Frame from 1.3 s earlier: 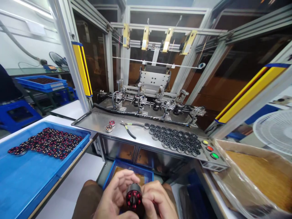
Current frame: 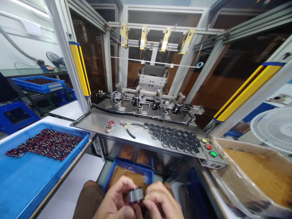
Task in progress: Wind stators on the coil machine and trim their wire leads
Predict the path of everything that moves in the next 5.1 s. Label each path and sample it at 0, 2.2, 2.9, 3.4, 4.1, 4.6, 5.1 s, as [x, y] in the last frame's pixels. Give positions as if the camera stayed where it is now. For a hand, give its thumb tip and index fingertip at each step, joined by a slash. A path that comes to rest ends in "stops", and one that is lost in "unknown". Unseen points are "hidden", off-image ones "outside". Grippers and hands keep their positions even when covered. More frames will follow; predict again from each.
red-wound stator: [136, 195] [138, 197] [135, 203] [131, 195] [132, 199] [139, 194] [138, 187]
left hand: [131, 212]/[136, 193] [137, 202]/[143, 188] outside/[127, 193] outside/[132, 188] [120, 204]/[129, 180] [135, 213]/[131, 190] [135, 194]/[133, 175]
right hand: [148, 197]/[146, 206] [151, 215]/[154, 203] unknown

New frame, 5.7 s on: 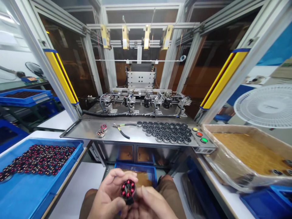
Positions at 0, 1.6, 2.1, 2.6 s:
red-wound stator: [129, 191] [132, 201] [124, 201] [91, 183]
right hand: [143, 188]/[125, 206] [139, 198]/[140, 204] [138, 203]/[135, 207] [118, 135]/[120, 123]

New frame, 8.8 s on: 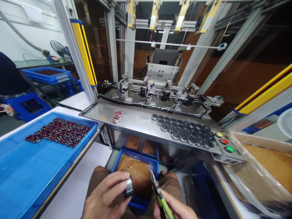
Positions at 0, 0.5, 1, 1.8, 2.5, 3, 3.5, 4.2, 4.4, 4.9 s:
red-wound stator: [129, 186] [112, 185] [49, 178] [39, 139] [41, 142] stops
copper-wound stator: [116, 119] [116, 119] [116, 119] [116, 119] [115, 118] [119, 146] [133, 180] [139, 184] [135, 181] [139, 192]
left hand: [125, 196]/[126, 183] [106, 189]/[112, 160] [56, 181]/[52, 161] [49, 133]/[42, 130] [118, 116]/[117, 112] [123, 149]/[114, 136] [133, 188]/[122, 168] [138, 193]/[128, 165] [133, 189]/[125, 162] [147, 212]/[134, 171]

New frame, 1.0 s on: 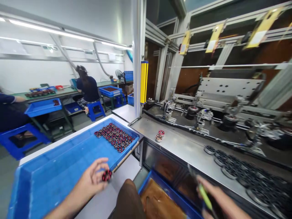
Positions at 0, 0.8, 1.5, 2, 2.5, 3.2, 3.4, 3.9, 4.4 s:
red-wound stator: [107, 176] [101, 138] [102, 141] stops
green-handled wire cutters: hidden [181, 142] [186, 147] stops
copper-wound stator: [158, 138] [158, 138] [158, 139] [168, 176] outside outside outside outside outside
left hand: [109, 181]/[108, 160] [106, 135]/[103, 131] [162, 137]/[160, 133] [172, 182]/[164, 162] outside/[179, 211] outside/[190, 212] outside/[183, 205] outside outside

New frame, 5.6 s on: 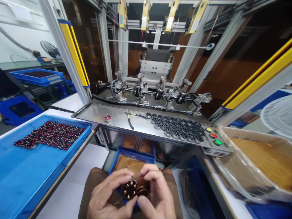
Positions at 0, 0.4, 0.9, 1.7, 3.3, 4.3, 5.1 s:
copper-wound stator: [130, 189] [127, 186] [128, 188] [128, 190] [142, 189] [143, 186] [146, 190]
left hand: [132, 194]/[133, 180] [130, 194]/[128, 177] [131, 198]/[130, 178] [132, 201]/[132, 178] [148, 205]/[137, 179] [132, 202]/[129, 187] [149, 204]/[143, 182]
right hand: [143, 189]/[144, 182] [145, 192]/[142, 183] [136, 202]/[138, 192] [142, 191]/[139, 194] [153, 196]/[149, 198] [153, 185]/[151, 191] [155, 183]/[153, 194]

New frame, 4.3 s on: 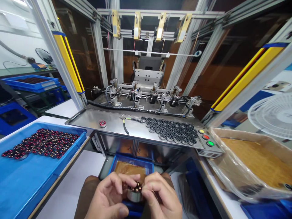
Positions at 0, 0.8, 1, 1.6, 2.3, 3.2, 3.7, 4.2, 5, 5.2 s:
copper-wound stator: [135, 192] [139, 196] [138, 194] [136, 195] [142, 199] [141, 206] [133, 195] [129, 195] [137, 189] [134, 182]
left hand: [123, 209]/[120, 194] [141, 210]/[134, 188] [141, 206]/[133, 183] [137, 202]/[131, 186] [140, 202]/[143, 191] [122, 188]/[135, 180] [121, 211]/[127, 181] [127, 216]/[131, 183] [135, 200]/[132, 183] [133, 196]/[130, 183]
right hand: [145, 190]/[143, 197] [148, 188]/[146, 200] [146, 186]/[144, 198] [145, 185]/[143, 196] [153, 208]/[153, 195] [150, 202]/[146, 205] unknown

